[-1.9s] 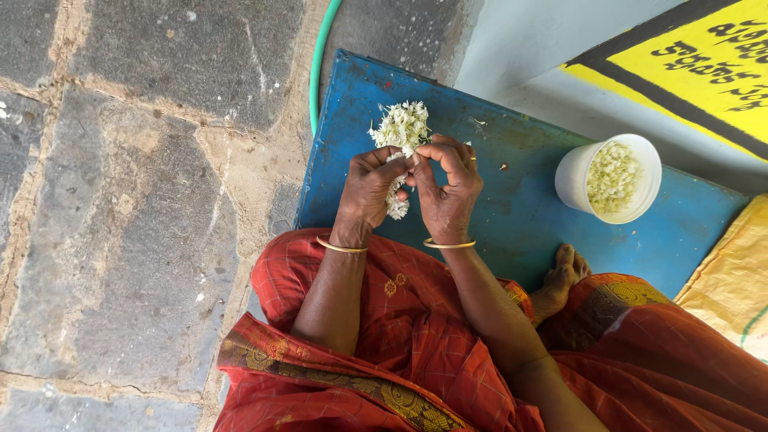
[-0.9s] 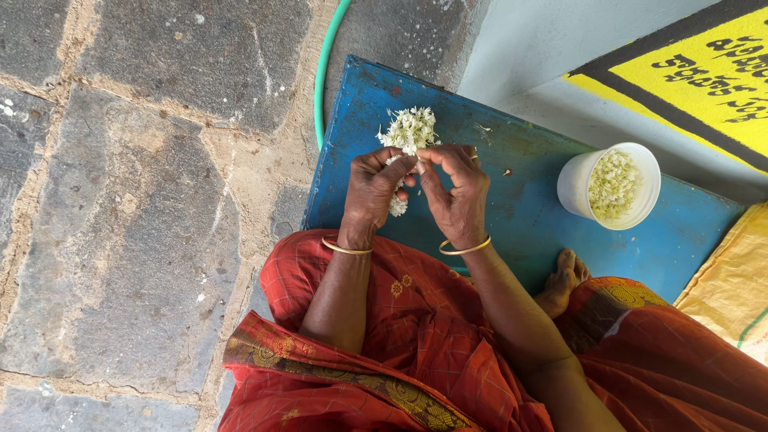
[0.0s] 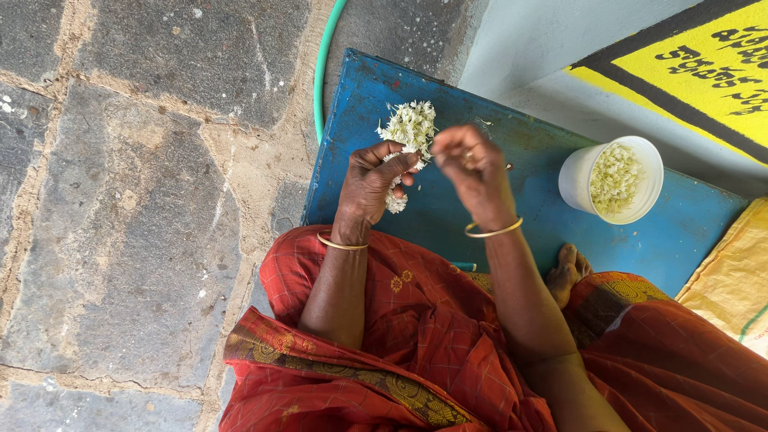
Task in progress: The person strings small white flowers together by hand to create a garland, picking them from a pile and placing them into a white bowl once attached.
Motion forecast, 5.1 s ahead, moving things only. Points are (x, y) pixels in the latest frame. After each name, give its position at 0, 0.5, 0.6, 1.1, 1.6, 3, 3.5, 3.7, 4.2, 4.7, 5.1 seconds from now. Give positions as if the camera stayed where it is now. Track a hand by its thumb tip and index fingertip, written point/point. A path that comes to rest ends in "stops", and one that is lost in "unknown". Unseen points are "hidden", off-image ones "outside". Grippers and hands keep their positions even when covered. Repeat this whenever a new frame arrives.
left hand: (413, 156)/(414, 158) (412, 156)/(413, 158) (414, 156)/(415, 160) (416, 158)/(415, 164) (411, 153)/(409, 158) (409, 149)/(412, 142) (417, 164)/(422, 164) (420, 172)/(421, 173) (416, 166)/(422, 158) (419, 166)/(417, 164) (423, 170)/(424, 170)
right hand: (439, 152)/(436, 143) (434, 162)/(430, 167) (440, 152)/(440, 157) (432, 140)/(438, 143) (424, 150)/(430, 152) (414, 169)/(416, 172) (434, 169)/(435, 171) (441, 167)/(441, 169) (443, 166)/(445, 168) (440, 175)/(442, 176) (435, 168)/(438, 164)

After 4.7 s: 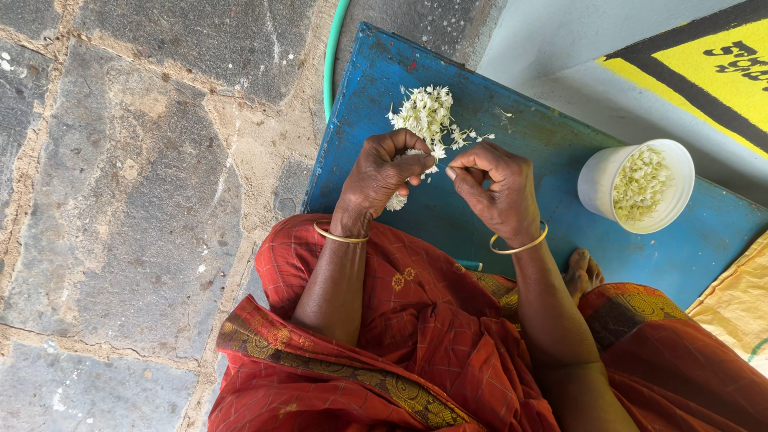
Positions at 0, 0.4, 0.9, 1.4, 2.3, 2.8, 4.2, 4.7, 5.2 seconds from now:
white flower garland: (400, 188) (406, 182) (408, 179) (405, 180) (406, 179) (407, 181) (400, 172) stops
left hand: (431, 159)/(429, 156) (435, 164)/(436, 163) (437, 166)/(433, 158) (431, 154)/(434, 146) (433, 155)/(433, 153) (437, 165)/(441, 160) (417, 140)/(427, 131) (423, 147)/(436, 137) (424, 142)/(429, 130)
right hand: (452, 171)/(455, 172) (448, 163)/(452, 159) (444, 155)/(444, 151) (450, 164)/(451, 164) (444, 155)/(456, 160) (445, 165)/(460, 155) (439, 128)/(441, 132) (455, 148)/(459, 150) (464, 170)/(468, 163)

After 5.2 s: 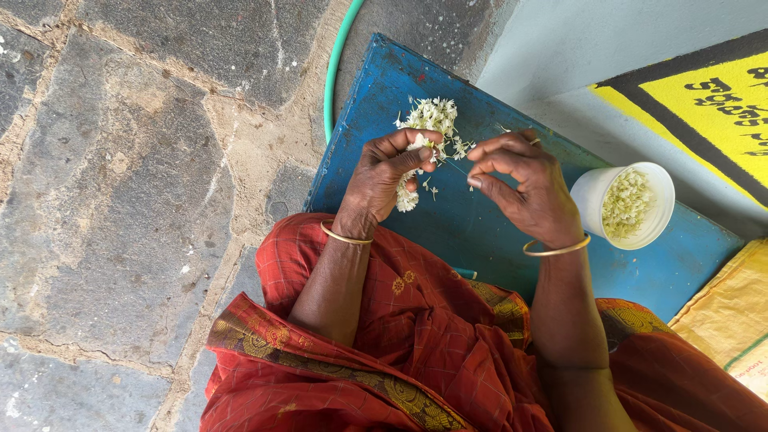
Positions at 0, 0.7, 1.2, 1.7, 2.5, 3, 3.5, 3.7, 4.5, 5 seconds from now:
white flower garland: (408, 180) (408, 181) (406, 183) (407, 186) (409, 187) (410, 185) (402, 179) (401, 177) (400, 178) (395, 189)
left hand: (428, 153)/(434, 142) (431, 154)/(436, 145) (427, 152)/(432, 147) (433, 156)/(434, 155) (440, 164)/(437, 160) (436, 165)/(445, 155) (423, 150)/(432, 140) (420, 149)/(428, 138) (409, 147)/(427, 141) (407, 159)/(410, 153)
right hand: (469, 180)/(473, 174) (487, 138)/(485, 133) (451, 189)/(442, 192) (449, 174)/(432, 163) (460, 142)/(454, 146) (463, 144)/(458, 155) (489, 154)/(484, 161) (527, 147)/(525, 159) (565, 163)/(560, 175) (516, 173)/(530, 158)

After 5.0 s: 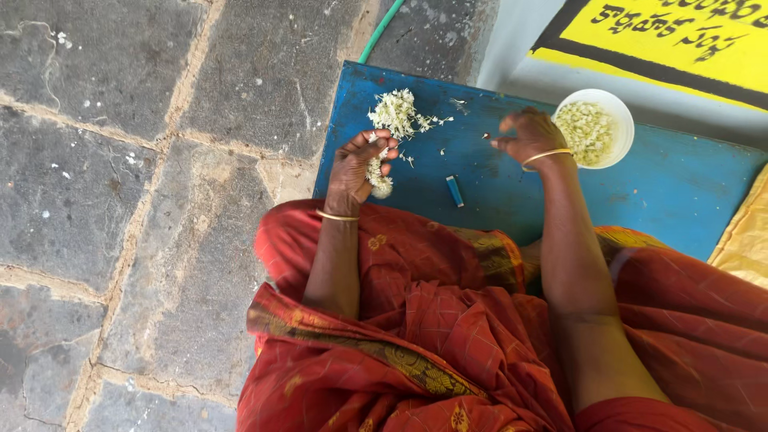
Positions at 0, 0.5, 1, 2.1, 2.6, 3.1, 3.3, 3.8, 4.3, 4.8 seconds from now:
white flower garland: (377, 167) (393, 171) (405, 176) (402, 176) stops
left hand: (384, 138)/(386, 133) (408, 136)/(411, 133) (429, 152)/(432, 140) (415, 158)/(417, 165) (413, 153)/(413, 160) (412, 152)/(413, 159) (412, 152)/(413, 157) (413, 150)/(414, 155) (411, 150)/(412, 155) (411, 148)/(406, 159)
right hand: (493, 143)/(504, 128) (418, 157)/(418, 159) (436, 148)/(435, 151) (495, 129)/(497, 120) (458, 160)/(440, 144) (447, 161)/(444, 150) (447, 161)/(447, 152) (445, 145)/(448, 146) (446, 154)/(446, 151) (448, 157)/(445, 155)

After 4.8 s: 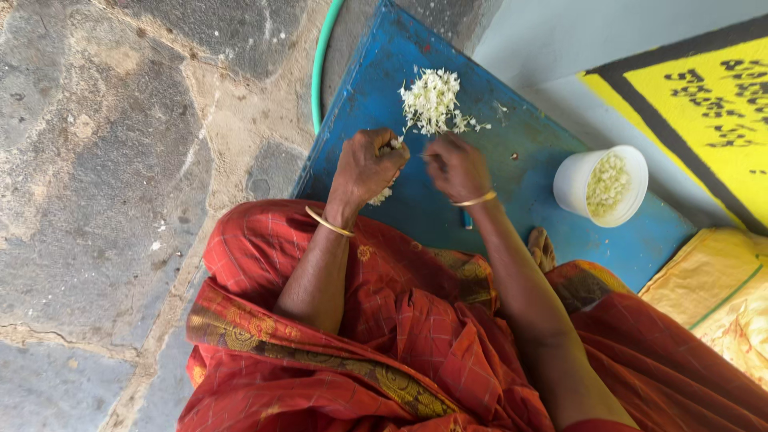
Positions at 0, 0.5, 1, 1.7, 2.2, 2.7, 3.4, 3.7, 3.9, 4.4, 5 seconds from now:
white flower garland: (385, 176) (389, 177) (426, 224) (400, 173) (380, 180) stops
small white flower buds: (426, 156) (430, 150) hidden hidden (498, 138) (494, 141) (490, 143) (491, 142) (490, 143) (485, 145) (493, 125)
left hand: (403, 149)/(396, 159) (407, 148)/(404, 158) (449, 203)/(445, 200) (419, 146)/(413, 144) (399, 144)/(395, 157) stops
right hand: (436, 158)/(433, 156) (437, 149)/(437, 147) (475, 209)/(474, 205) (523, 131)/(525, 133) (502, 143)/(503, 129) (507, 141)/(508, 137) (496, 145)/(499, 142) (496, 148)/(495, 141) (502, 143)/(502, 140) (488, 144)/(489, 145) (496, 128)/(498, 124)

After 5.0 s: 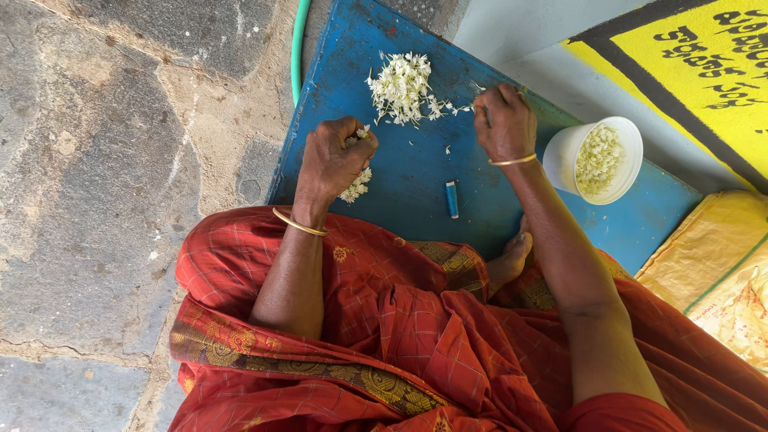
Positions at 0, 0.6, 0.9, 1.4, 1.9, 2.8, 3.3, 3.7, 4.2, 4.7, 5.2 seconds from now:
small white flower buds: (473, 108) (473, 107) (470, 107) (485, 119) (482, 101) (506, 81) (507, 87) (505, 89) (485, 109) (486, 114) (482, 121)
right hand: (479, 110)/(480, 106) (482, 109)/(481, 106) (481, 106)/(479, 104) (489, 120)/(487, 119) (488, 102)/(484, 98) (518, 79)/(519, 76) (517, 83)/(517, 81) (510, 88)/(513, 86) (497, 107)/(496, 102) (497, 110)/(495, 109) (491, 124)/(489, 120)

